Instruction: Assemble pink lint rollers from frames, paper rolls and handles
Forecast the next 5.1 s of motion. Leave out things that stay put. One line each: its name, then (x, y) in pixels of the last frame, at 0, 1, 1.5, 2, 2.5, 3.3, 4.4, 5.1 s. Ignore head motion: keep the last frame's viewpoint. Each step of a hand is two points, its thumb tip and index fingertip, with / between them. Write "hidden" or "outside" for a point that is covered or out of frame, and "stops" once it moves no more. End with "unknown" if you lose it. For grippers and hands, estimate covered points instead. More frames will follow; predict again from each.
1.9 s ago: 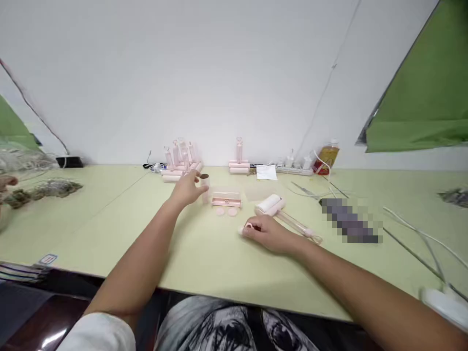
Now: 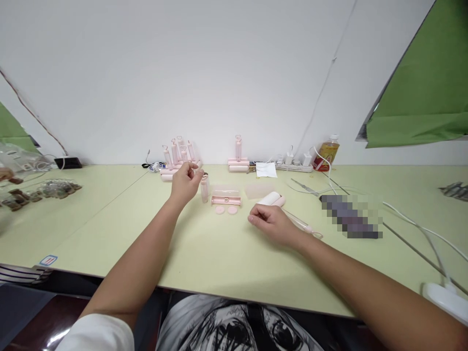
white paper roll: (269, 199) (267, 200) (264, 204) (248, 200) (244, 210) (239, 225) (246, 221) (252, 210)
pink lint roller frame: (279, 203) (269, 210) (272, 210) (257, 209) (254, 217) (244, 240) (248, 239) (257, 239)
clear handle tube: (296, 221) (294, 220) (288, 222) (281, 225) (271, 229) (259, 265) (265, 265) (283, 254)
pink handle cap with loop: (313, 232) (312, 232) (307, 235) (301, 239) (292, 243) (276, 295) (282, 297) (309, 274)
pink handle cap with loop: (199, 170) (205, 180) stops
left hand: (201, 171)/(198, 171) (251, 225)/(246, 202) (251, 215)/(253, 202) (244, 196)/(240, 188) (246, 212)/(252, 195) (250, 235)/(253, 220) (256, 224)/(259, 218) (259, 214)/(253, 205)
right hand: (249, 218)/(255, 224) (276, 194)/(276, 192) (281, 217)/(271, 192) (265, 212)/(257, 199) (258, 211)/(256, 198) (251, 223)/(252, 217) (261, 223)/(257, 211) (263, 214)/(260, 217)

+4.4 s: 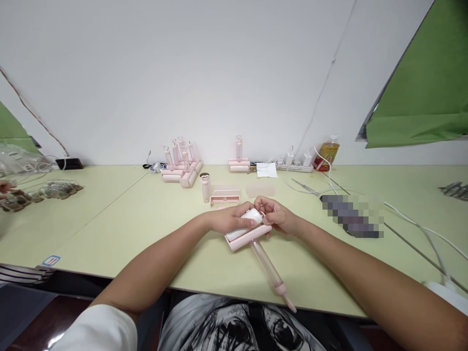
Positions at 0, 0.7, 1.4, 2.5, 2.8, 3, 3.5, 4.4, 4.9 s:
white paper roll: (247, 220) (253, 209) (231, 199) (242, 199) (243, 202) (239, 197) (236, 194) (286, 180) (285, 188)
pink lint roller frame: (250, 237) (258, 239) (267, 231) stops
clear handle tube: (266, 263) (284, 253) (290, 244) stops
pink handle cap with loop: (284, 294) (310, 272) (317, 262) stops
round pink end cap: hidden hidden hidden hidden hidden (259, 205) (250, 214) stops
round pink end cap: hidden hidden (229, 184) hidden hidden hidden (217, 188) hidden hidden
left hand: (257, 224)/(260, 218) (260, 214)/(254, 205) (235, 187)/(231, 183) (242, 190)/(227, 187) (244, 192)/(226, 190) (238, 186)/(220, 187) (233, 182)/(218, 185) (247, 204)/(246, 206) (259, 206)/(263, 205)
right hand: (262, 222)/(258, 211) (264, 213)/(260, 217) (269, 197)/(270, 183) (258, 210)/(247, 204) (259, 214)/(248, 205) (261, 206)/(254, 193) (260, 210)/(255, 202) (289, 177)/(293, 175) (282, 183)/(286, 179)

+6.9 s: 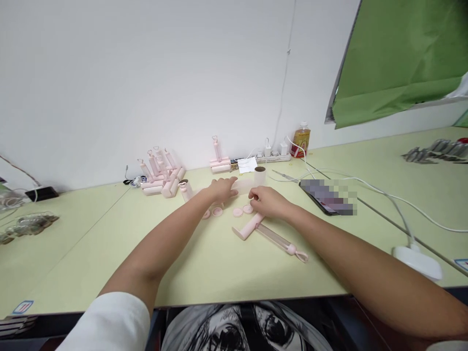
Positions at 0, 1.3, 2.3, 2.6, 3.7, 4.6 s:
pink lint roller frame: (250, 226) (241, 231) (232, 214) (206, 196) (237, 202) (233, 203)
clear handle tube: (273, 238) (265, 248) (247, 212) (240, 190) hidden (241, 205)
pink handle cap with loop: (295, 253) (287, 267) hidden hidden hidden hidden
left hand: (237, 192)/(236, 179) (252, 224)/(248, 222) (238, 216)/(242, 211) (216, 196)/(220, 193) (228, 208)/(231, 209) (235, 215)/(234, 207)
right hand: (254, 202)/(250, 201) (248, 209)/(260, 211) (239, 224)/(237, 224) (249, 194)/(262, 198) (257, 199)/(258, 200) (248, 211)/(255, 210)

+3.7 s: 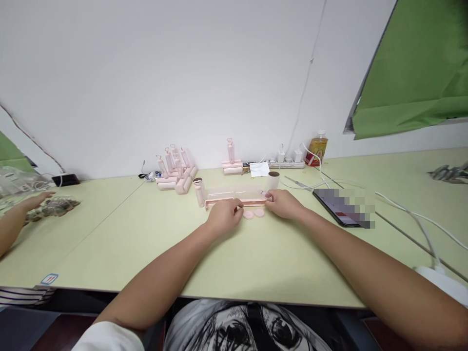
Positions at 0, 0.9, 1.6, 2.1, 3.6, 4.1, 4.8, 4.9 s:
clear handle tube: hidden (252, 207) (253, 210) (247, 199) (239, 223) (249, 197) (284, 186) (284, 185)
pink handle cap with loop: hidden hidden hidden (262, 198) (278, 194) stops
left hand: (240, 209)/(242, 210) (245, 217)/(245, 209) (254, 219)/(255, 203) (236, 197)/(231, 203) (243, 200)/(241, 207) (238, 191)/(235, 195) (261, 220)/(258, 214) (261, 222)/(259, 218)
right hand: (268, 203)/(269, 204) (259, 214)/(266, 214) (256, 219)/(262, 221) (256, 194)/(267, 207) (276, 196)/(284, 202) (274, 194)/(282, 195) (281, 178)/(286, 178) (283, 178)/(287, 179)

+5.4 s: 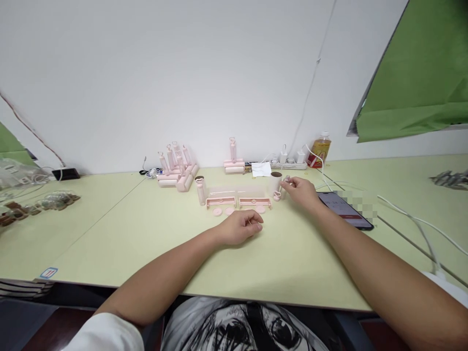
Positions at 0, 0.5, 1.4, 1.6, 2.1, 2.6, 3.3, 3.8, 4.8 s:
white paper roll: (200, 185) (200, 185) (200, 185) (200, 185) (200, 185) (198, 184) (197, 182) (170, 155) (258, 200)
left hand: (263, 227)/(261, 228) (262, 231)/(262, 232) (262, 235)/(263, 234) (262, 235)/(263, 234) (262, 236)/(263, 234) (204, 174)/(206, 175) (197, 186)/(196, 180) (163, 159)/(161, 160) (233, 220)/(231, 224)
right hand: (281, 183)/(285, 188) (282, 179)/(284, 183) (283, 181)/(281, 183) (277, 185)/(276, 188) (272, 188)/(271, 192) (271, 190)/(270, 193) (270, 190)/(268, 193) (270, 189)/(269, 193) (251, 213)/(254, 207)

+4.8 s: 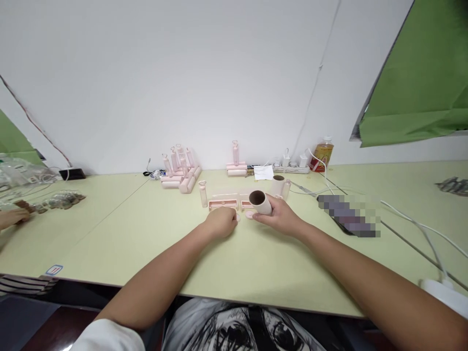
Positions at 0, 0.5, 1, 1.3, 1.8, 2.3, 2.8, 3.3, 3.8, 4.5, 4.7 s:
white paper roll: (260, 203) (259, 203) (251, 213) (251, 211) (253, 209) (255, 207) (254, 206) (257, 205) stops
round pink end cap: (237, 216) (238, 198) (238, 196) (237, 198) (242, 198) (245, 198) (244, 197) (250, 197) stops
round pink end cap: hidden hidden hidden hidden hidden hidden hidden hidden (226, 221) (245, 225) (244, 221)
left hand: (235, 222)/(234, 226) (241, 194)/(237, 199) (237, 191)/(241, 194) (240, 193)/(235, 197) (242, 198)/(240, 198) (244, 201)/(243, 198) (237, 197)/(236, 187) (244, 207)/(246, 200) (225, 225)/(223, 227) (244, 231)/(244, 230) (242, 227)/(244, 225)
right hand: (254, 215)/(257, 209) (253, 217)/(250, 205) (250, 229)/(243, 212) (249, 227)/(242, 208) (250, 225)/(247, 213) (250, 222)/(248, 212) (251, 221)/(247, 209) (250, 218)/(248, 207) (251, 216)/(251, 210) stops

